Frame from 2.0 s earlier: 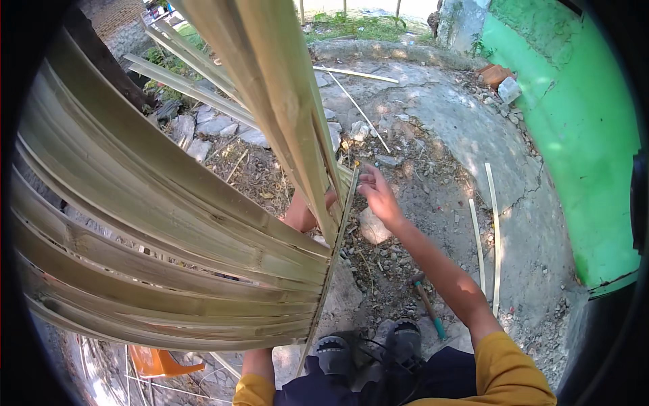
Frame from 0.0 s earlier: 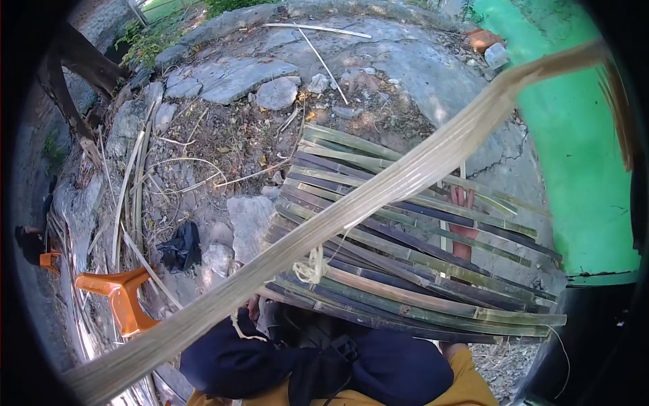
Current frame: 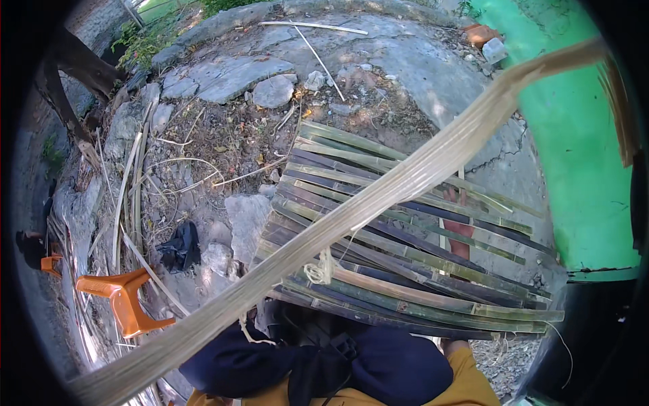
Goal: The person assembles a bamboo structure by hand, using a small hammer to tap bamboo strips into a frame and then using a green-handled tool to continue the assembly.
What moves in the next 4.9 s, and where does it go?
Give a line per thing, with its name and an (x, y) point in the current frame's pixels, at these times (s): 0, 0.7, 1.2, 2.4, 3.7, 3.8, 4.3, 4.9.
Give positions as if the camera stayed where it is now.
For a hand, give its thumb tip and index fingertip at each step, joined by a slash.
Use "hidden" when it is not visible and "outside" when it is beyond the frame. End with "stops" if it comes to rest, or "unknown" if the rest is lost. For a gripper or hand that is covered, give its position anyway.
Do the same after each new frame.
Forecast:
bamboo slat panel: (404, 240) (382, 232) (366, 226) (359, 224) (356, 196) (359, 192) (383, 201) (380, 207)
frayed pale bamboo sliver: (365, 204) (365, 204) (315, 209) hidden hidden hidden hidden hidden
left hand: (251, 287)/(255, 296) (260, 283)/(263, 295) (264, 283)/(271, 293) (266, 289)/(267, 286) (253, 235)/(248, 231) (254, 242)/(248, 233) (252, 233)/(245, 228) (269, 229)/(275, 225)
right hand: (446, 276)/(433, 272) (424, 259)/(419, 255) (317, 317)/(361, 35) (386, 244)/(391, 225) (384, 182)/(392, 172) (378, 206)/(383, 193) (367, 286)/(373, 272) (390, 283)/(385, 282)

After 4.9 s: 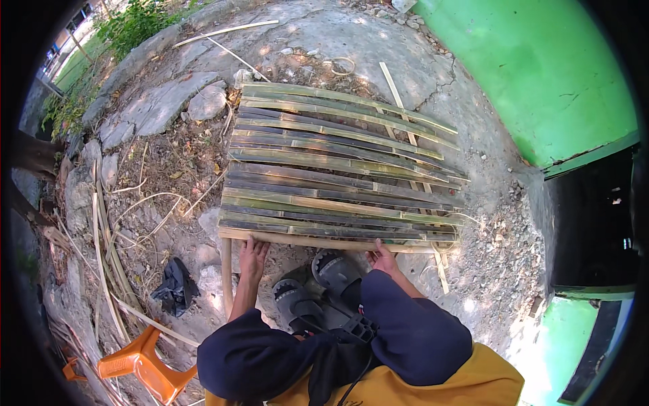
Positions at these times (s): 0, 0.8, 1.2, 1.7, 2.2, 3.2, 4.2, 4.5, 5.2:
left hand: (247, 233)/(250, 228) (266, 225)/(269, 223) (270, 225)/(269, 222) (267, 225)/(263, 220) stops
right hand: (378, 236)/(373, 237) (361, 229)/(361, 218) (363, 236)/(364, 226) (378, 200)/(382, 180) (374, 195)/(375, 184) (380, 170)/(384, 161) (377, 161)/(372, 150) (374, 160)/(371, 152) (382, 160)/(383, 150)

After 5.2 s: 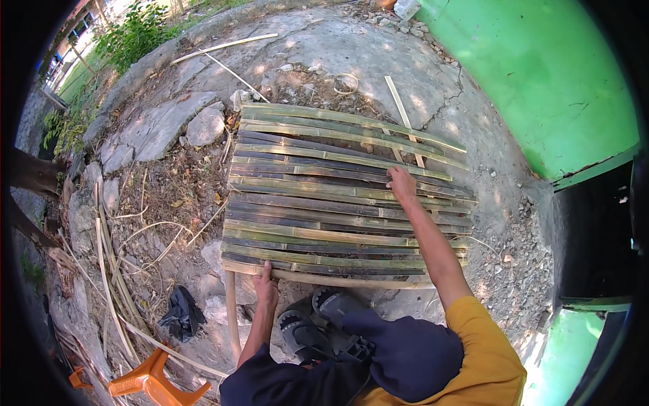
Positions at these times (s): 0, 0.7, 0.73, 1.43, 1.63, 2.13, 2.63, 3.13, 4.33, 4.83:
right hand: (388, 182)/(389, 172) (394, 191)/(398, 186) (395, 190)/(399, 185) (405, 183)/(408, 179) (405, 186)/(408, 180) (402, 174)/(402, 166) (400, 178)/(408, 165) (416, 182)/(419, 174) (414, 174)/(411, 156) (409, 176)/(411, 162)

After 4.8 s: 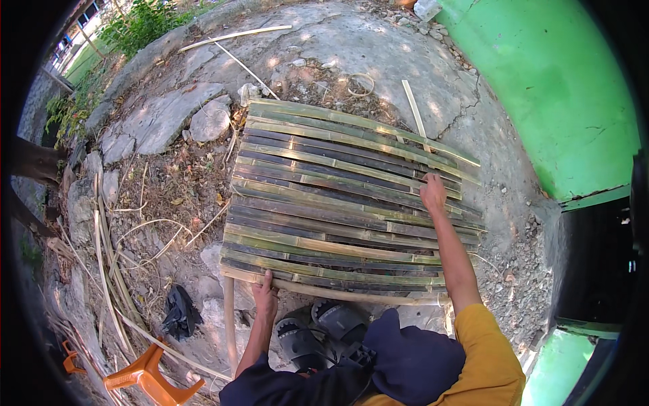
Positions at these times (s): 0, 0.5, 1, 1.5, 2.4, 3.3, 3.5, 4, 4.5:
bamboo slat panel: (354, 200) (352, 198) (348, 192) (338, 190) (328, 190) (365, 227) (365, 227) (365, 227) (368, 218)
left hand: (267, 269)/(265, 264) (268, 270)/(266, 264) (269, 272)/(270, 267) (272, 275)/(272, 270) (275, 277)/(275, 272) (290, 281)/(282, 262) (290, 267)/(286, 240) (304, 286)/(310, 250) (315, 277)/(333, 260)
right hand: (421, 186)/(424, 173) (411, 172)/(412, 163) (406, 161)/(406, 147) (392, 138)/(395, 129) (391, 128)/(392, 123) (335, 218)/(343, 195) (350, 257)/(358, 234) (430, 309)/(436, 300) (397, 291)/(416, 278)

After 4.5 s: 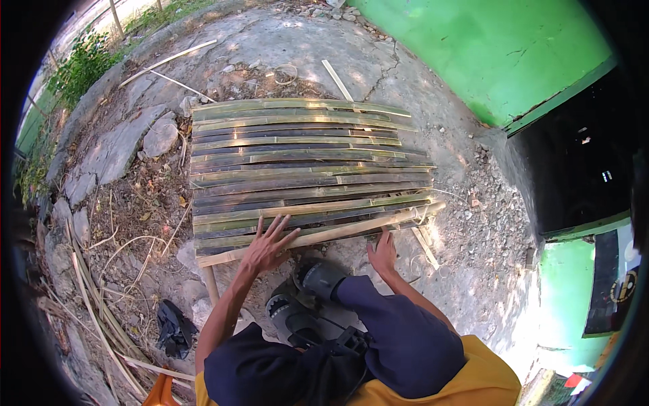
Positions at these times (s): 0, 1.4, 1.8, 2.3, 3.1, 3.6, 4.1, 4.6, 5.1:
bamboo slat panel: (312, 175) (309, 171) (302, 163) stops
small hammer with green grip: hidden (367, 254) (394, 265) (397, 260) (389, 100) (224, 224) (225, 240) (226, 237) (223, 228)
left hand: (284, 249)/(294, 226) (277, 249)/(301, 233) (278, 245)/(300, 228) (294, 252)/(288, 211) (252, 255)/(236, 237) (223, 256)/(192, 251) (227, 259)/(197, 249) (232, 254)/(196, 238) unknown
right hand: (367, 244)/(380, 226) (369, 260)/(370, 247) (408, 278)/(409, 267) (411, 283)/(411, 274) (385, 142)/(376, 130) (238, 237)/(235, 230) (234, 246)/(230, 238) (233, 240)/(230, 232) (230, 237)/(228, 231)

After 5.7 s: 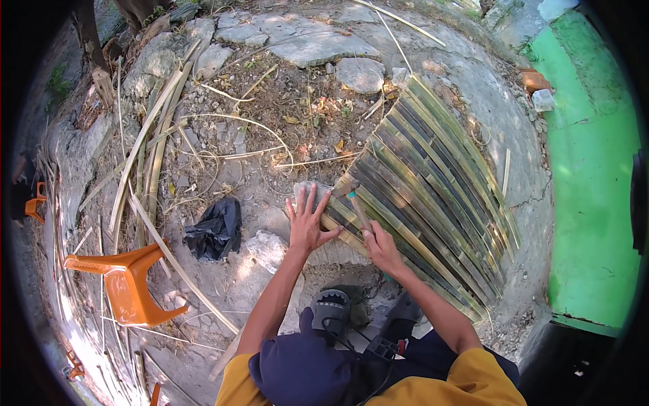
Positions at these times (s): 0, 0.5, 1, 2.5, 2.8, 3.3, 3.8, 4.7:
small hammer with green grip: (362, 217) (359, 224) (364, 226) (372, 219) (367, 220) (356, 223) (353, 230) (369, 215)
right hand: (367, 229)/(363, 224) (362, 230)/(354, 227) (359, 231)/(352, 227) (364, 225)/(356, 225) (359, 227)/(351, 228) (352, 228)/(346, 233) (355, 231)/(351, 236) (364, 222)/(364, 229)

